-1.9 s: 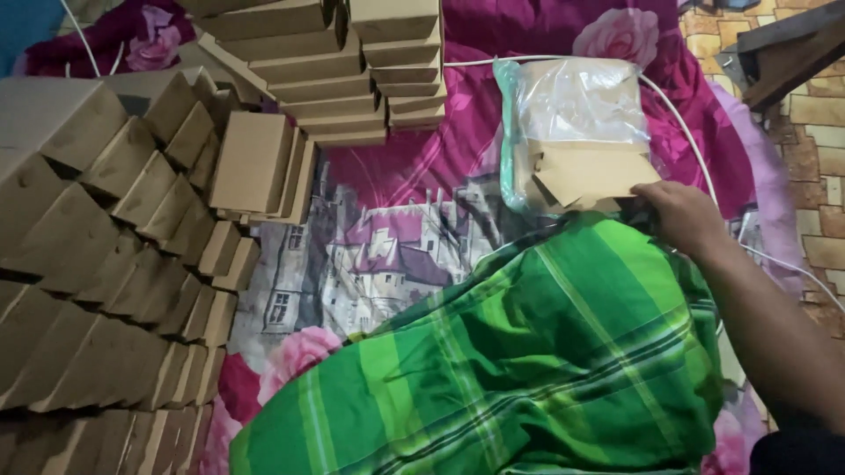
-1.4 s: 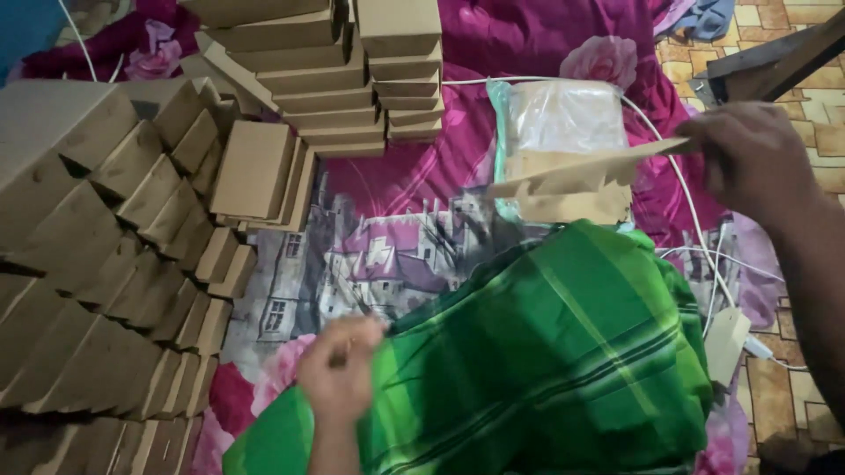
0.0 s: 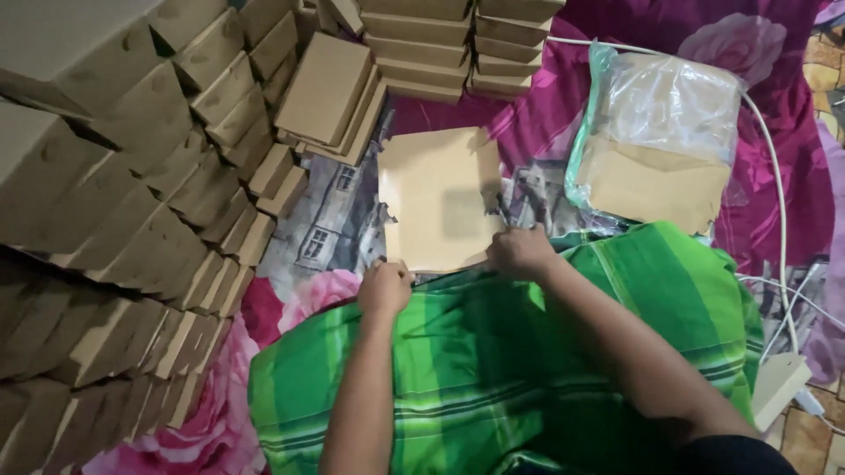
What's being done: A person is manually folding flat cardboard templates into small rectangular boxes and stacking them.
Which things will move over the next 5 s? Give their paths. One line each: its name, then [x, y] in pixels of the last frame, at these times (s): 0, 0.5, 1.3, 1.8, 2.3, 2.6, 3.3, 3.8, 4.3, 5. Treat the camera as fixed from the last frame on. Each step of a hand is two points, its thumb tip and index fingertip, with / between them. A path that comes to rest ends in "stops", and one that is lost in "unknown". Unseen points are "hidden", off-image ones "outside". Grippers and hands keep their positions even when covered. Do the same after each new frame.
brown cardboard box template: [441, 199] [432, 188] [427, 185] [429, 183] [428, 182] [433, 184] [435, 185] [430, 188] stops
left hand: [405, 277]/[409, 277] [420, 259]/[419, 262] [423, 256]/[417, 251] [450, 251]/[438, 252] [458, 252]/[437, 248] [463, 252]/[441, 248] [475, 250]/[446, 249] [436, 262]/[424, 261] [400, 275]/[404, 269] [386, 254]/[398, 227]
right hand: [487, 265]/[499, 256] [493, 238]/[499, 235] [482, 236]/[483, 227] [480, 246]/[485, 238] [477, 247]/[482, 239] [489, 238]/[493, 236] [490, 251]/[488, 247] [490, 249]/[488, 246] [485, 254]/[482, 237] [470, 255]/[473, 249]

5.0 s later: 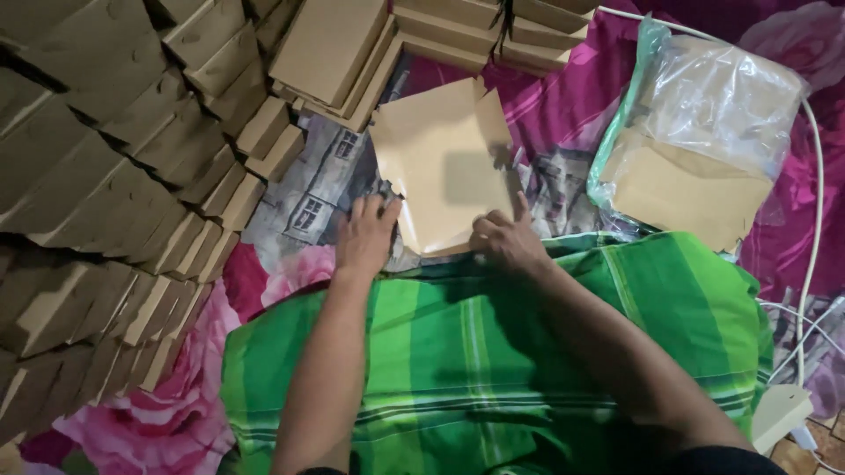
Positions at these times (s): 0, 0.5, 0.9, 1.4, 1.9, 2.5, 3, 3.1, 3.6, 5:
brown cardboard box template: [442, 168] [433, 199] [422, 193] [424, 200] [428, 201] [427, 197] stops
left hand: [386, 234]/[403, 206] [465, 254]/[472, 254] [443, 256]/[449, 253] [464, 256]/[467, 253] [460, 246]/[453, 244] [464, 242]/[450, 244] [461, 244]/[448, 243] [452, 241]/[446, 238] [417, 274]/[422, 249] [412, 236]/[409, 242]
right hand: [477, 244]/[481, 238] [520, 217]/[514, 210] [489, 260]/[485, 252] [505, 246]/[507, 240] [501, 245]/[503, 234] [500, 231]/[506, 220] [499, 238]/[504, 226] [498, 241]/[503, 226] [463, 258]/[455, 252] [426, 240]/[442, 231]

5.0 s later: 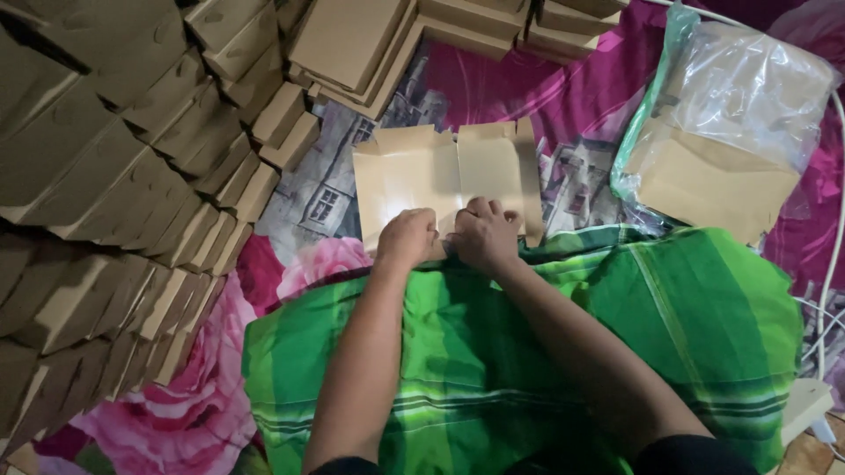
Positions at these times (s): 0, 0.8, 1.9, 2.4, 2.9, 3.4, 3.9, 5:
brown cardboard box template: [449, 187] [481, 176] [481, 174] [483, 178] [499, 172] [498, 160] [498, 159] [464, 177]
left hand: [432, 231]/[429, 237] [436, 231]/[423, 230] [433, 240]/[418, 230] [403, 229]/[395, 217] [446, 265]/[445, 241] [448, 249]/[442, 250] [436, 251]/[431, 245] [475, 246]/[477, 246]
right hand: [445, 235]/[461, 226] [466, 240]/[480, 214] [461, 238]/[478, 200] [465, 238]/[456, 224] [495, 252]/[492, 243] [468, 244]/[473, 230] [460, 237]/[466, 230] [515, 257]/[514, 236]

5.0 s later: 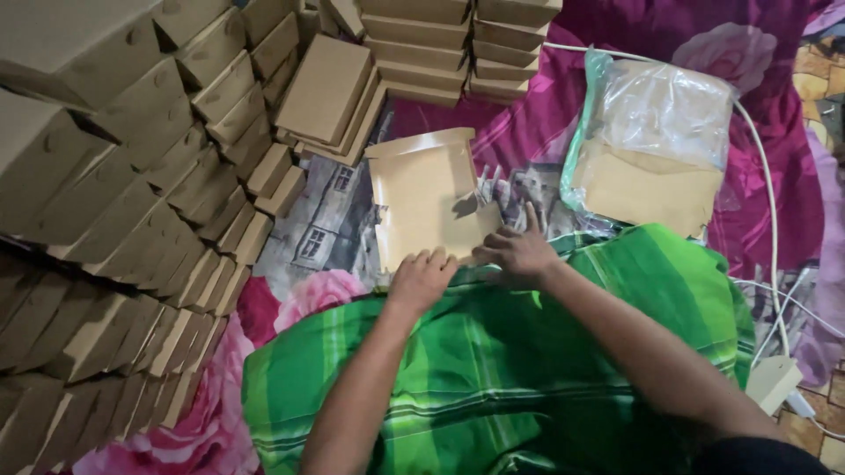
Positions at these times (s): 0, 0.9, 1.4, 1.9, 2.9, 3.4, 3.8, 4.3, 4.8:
brown cardboard box template: [429, 203] [427, 194] [424, 204] [431, 213] [435, 213] [438, 216] [441, 214] [442, 214] [446, 220]
left hand: [446, 261]/[447, 262] [423, 267]/[424, 250] [416, 246]/[419, 239] [405, 222]/[401, 223] [403, 224]/[399, 222] [400, 226]/[398, 224] [411, 229]/[410, 220] [429, 237]/[425, 220] [423, 222]/[402, 181]
right hand: [483, 268]/[480, 250] [476, 255]/[470, 241] [484, 240]/[476, 227] [480, 213]/[478, 199] [490, 219]/[462, 196] [499, 227]/[488, 205] [497, 214]/[493, 194] [467, 193]/[466, 160] [463, 208]/[461, 173]

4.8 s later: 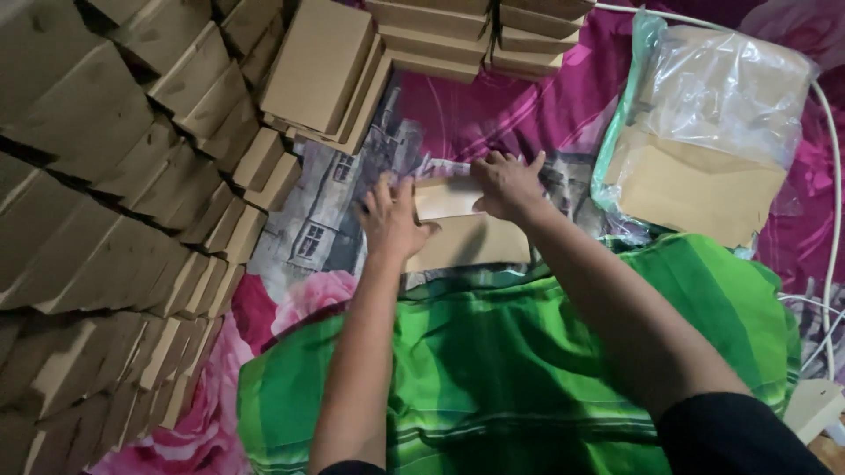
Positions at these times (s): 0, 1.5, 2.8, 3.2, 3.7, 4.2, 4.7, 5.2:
brown cardboard box template: [458, 222] [429, 207] [391, 412] [396, 424] [413, 405] [395, 395] [399, 399] [403, 394]
left hand: [432, 225]/[408, 178] [410, 287]/[425, 283] outside/[412, 455] outside outside outside/[444, 465] outside/[448, 470] outside/[454, 469]
right hand: [477, 206]/[476, 165] [524, 231]/[538, 212] [464, 438]/[463, 422] [461, 445]/[472, 414] outside/[475, 421] outside/[470, 413] outside/[468, 423] [470, 473]/[465, 425]

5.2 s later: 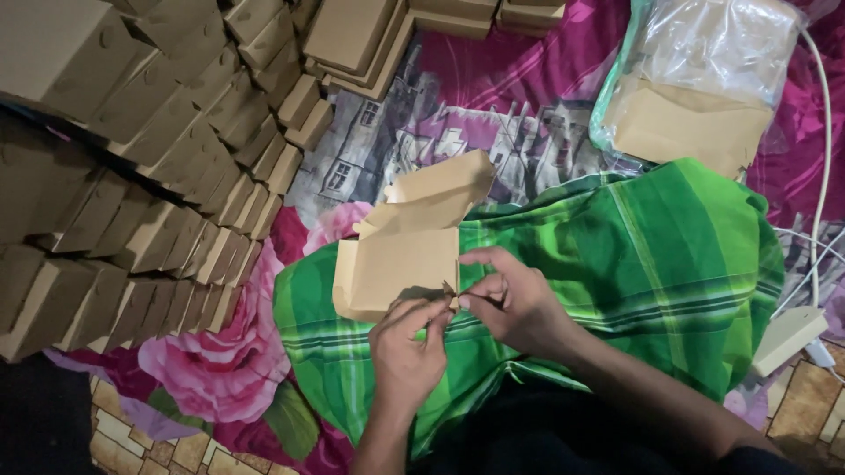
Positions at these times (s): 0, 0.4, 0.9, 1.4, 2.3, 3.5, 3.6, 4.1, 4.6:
brown cardboard box template: [411, 237] [410, 240] [411, 236] [413, 243] [445, 187] [450, 280] [451, 277] [445, 281] [442, 279]
left hand: [443, 313]/[448, 297] [445, 308]/[444, 295] [445, 309]/[448, 295] [446, 311]/[447, 293] [440, 295]/[444, 273] [384, 277]/[393, 268] [386, 274]/[393, 269] [382, 272]/[379, 274] [381, 267]/[381, 267]
right hand: [461, 300]/[459, 265] [452, 307]/[461, 267] [456, 312]/[461, 271] [459, 305]/[466, 280] [476, 294]/[486, 266] [403, 242]/[389, 236] [401, 239]/[389, 239] [394, 248]/[391, 251] [389, 250]/[387, 254]

